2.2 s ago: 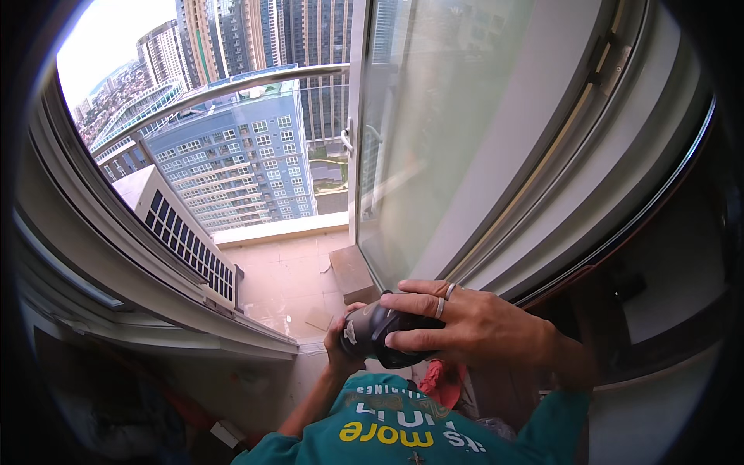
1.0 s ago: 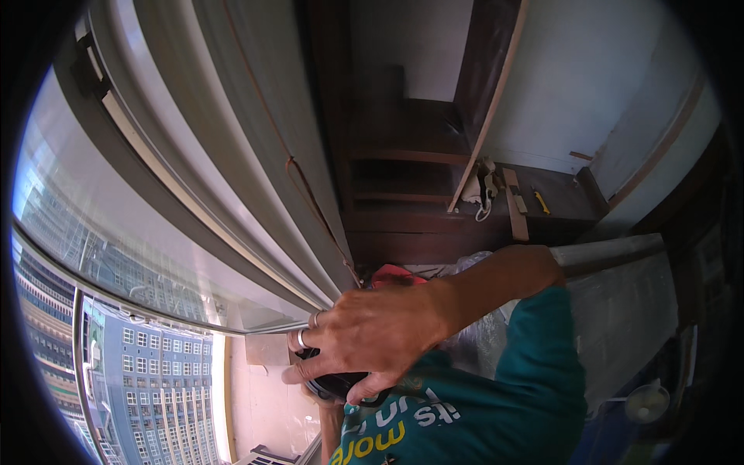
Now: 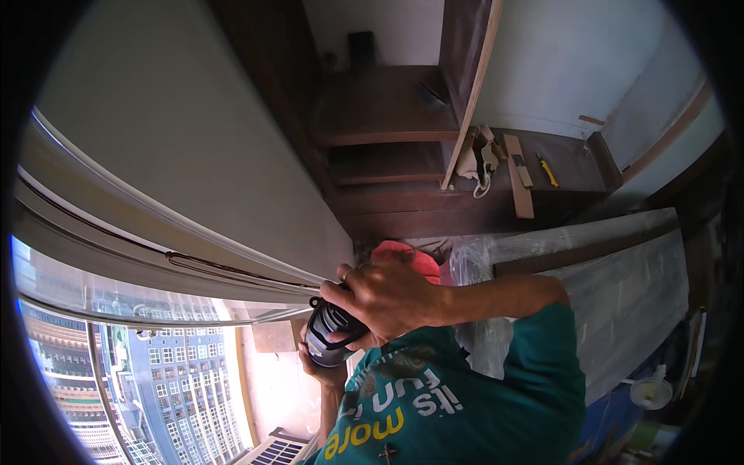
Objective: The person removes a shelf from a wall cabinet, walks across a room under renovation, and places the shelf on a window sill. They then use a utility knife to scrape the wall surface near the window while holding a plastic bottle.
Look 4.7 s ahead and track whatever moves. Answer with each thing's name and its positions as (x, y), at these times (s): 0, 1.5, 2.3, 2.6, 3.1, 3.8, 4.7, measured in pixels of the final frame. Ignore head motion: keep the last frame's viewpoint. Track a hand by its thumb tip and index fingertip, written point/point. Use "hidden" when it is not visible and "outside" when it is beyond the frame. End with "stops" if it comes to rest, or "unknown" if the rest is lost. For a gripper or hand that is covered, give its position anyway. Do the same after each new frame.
black water bottle with grey base: (331, 332) (392, 70) (398, 67) stops
left hand: (295, 349)/(314, 324) (346, 288)/(354, 266) (395, 290)/(395, 271) (392, 301)/(398, 283) (410, 356)/(425, 345) outside unknown
right hand: (339, 346)/(333, 289) (373, 40)/(382, 22) (412, 75)/(422, 56) (409, 250)/(417, 237) (444, 352)/(459, 347) (413, 375)/(424, 367) (409, 451)/(411, 451)

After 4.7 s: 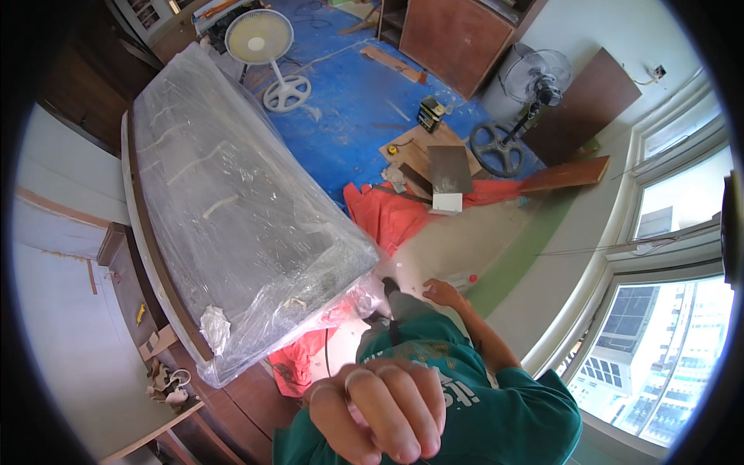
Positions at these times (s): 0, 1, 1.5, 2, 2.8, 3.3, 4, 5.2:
left hand: outside (515, 18)/(534, 14) (392, 13)/(402, 8) outside outside outside outside outside
right hand: (423, 293)/(424, 286) (488, 204)/(486, 207) (432, 158)/(429, 161) (395, 70)/(396, 75) (364, 9)/(364, 12) outside/(349, 2) outside outside

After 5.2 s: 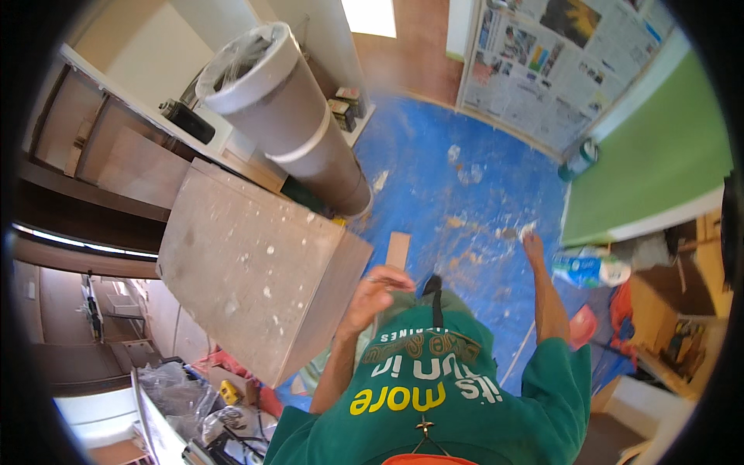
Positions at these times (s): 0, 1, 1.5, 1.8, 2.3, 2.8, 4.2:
dark brown wooden shelf board: hidden (295, 91) (295, 91) (295, 91) (296, 89) (298, 91) (257, 35)
left hand: (389, 298)/(401, 281) (326, 45)/(328, 50) (313, 31)/(309, 38) (322, 33)/(318, 41) (326, 35)/(322, 43) (322, 37)/(318, 45) (332, 60)/(327, 63)
right hand: (522, 239)/(524, 239) (351, 61)/(351, 62) (265, 57)/(260, 56) (271, 69)/(264, 67) (273, 70)/(265, 68) (274, 73)/(266, 72) (236, 9)/(235, 8)

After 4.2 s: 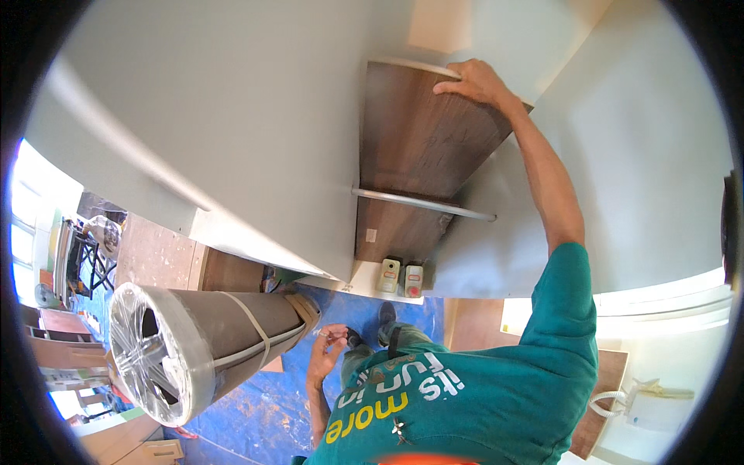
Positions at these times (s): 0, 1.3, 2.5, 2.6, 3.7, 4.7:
dark brown wooden shelf board: (421, 149) (501, 311) (285, 428) (278, 429) (138, 379) (94, 328)
left hand: (345, 341)/(344, 330) (337, 394)/(339, 384) outside outside (180, 447)/(182, 446) (112, 388)/(115, 388)
right hand: (435, 92)/(453, 80) (662, 275)/(671, 201) (269, 458)/(272, 454) (260, 458)/(264, 454) (118, 387)/(117, 382) (76, 328)/(76, 324)

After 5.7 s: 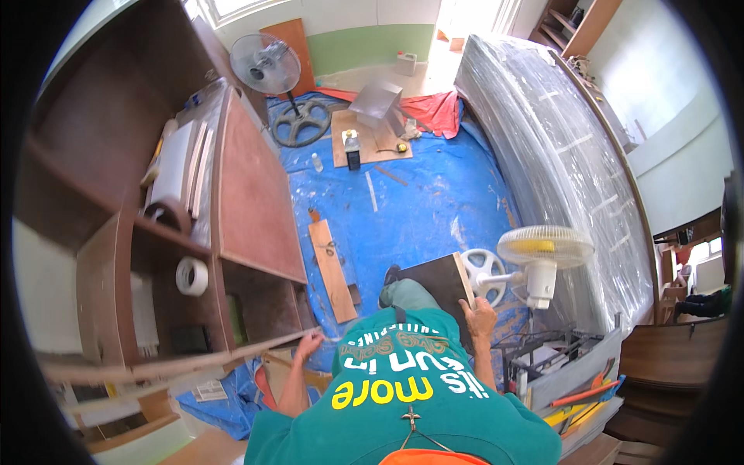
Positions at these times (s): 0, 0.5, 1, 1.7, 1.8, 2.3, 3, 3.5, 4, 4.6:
dark brown wooden shelf board: (439, 288) (461, 179) (476, 100) (461, 40) (457, 34) (436, 16) (448, 6) (456, 8) (436, 14) (415, 17)
left hand: (324, 337)/(322, 336) (342, 237)/(342, 240) (375, 85)/(374, 88) (411, 97)/(409, 102) (408, 87)/(407, 92) (393, 46)/(391, 50) (417, 58)/(416, 63) (409, 41)/(407, 46) (415, 53)/(415, 59) (393, 41)/(392, 49)
right hand: (461, 301)/(475, 304) (484, 186)/(497, 192) (494, 107)/(505, 112) (470, 43)/(479, 45) (466, 38)/(474, 39) (448, 19)/(455, 19) (458, 10)/(461, 7) (463, 12)/(465, 10) (444, 16)/(447, 14) (416, 18)/(418, 17)

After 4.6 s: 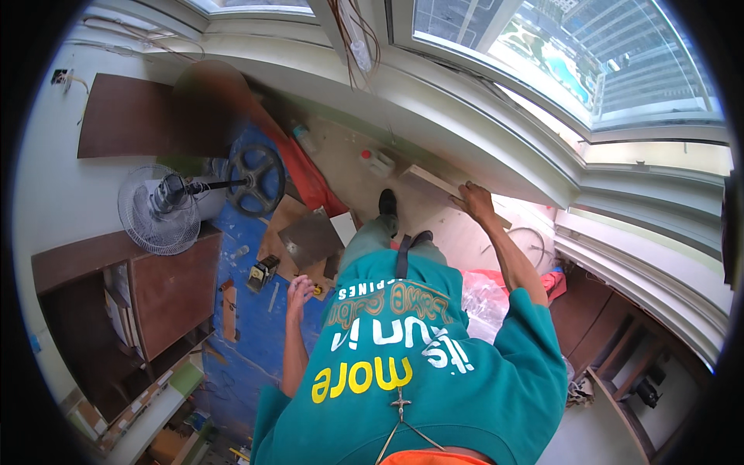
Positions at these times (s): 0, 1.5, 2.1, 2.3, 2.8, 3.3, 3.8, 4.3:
dark brown wooden shelf board: (451, 195) (433, 181) stops
left hand: (305, 279)/(306, 275) outside outside outside outside (183, 464)/(177, 461) (148, 423)/(141, 416) (161, 374)/(163, 368)
right hand: (450, 199)/(462, 193) (451, 243)/(451, 241) (382, 247)/(384, 243) (349, 275)/(352, 271) (314, 293)/(318, 290) (274, 299)/(279, 296) (189, 305)/(192, 302) (280, 351)/(279, 350)

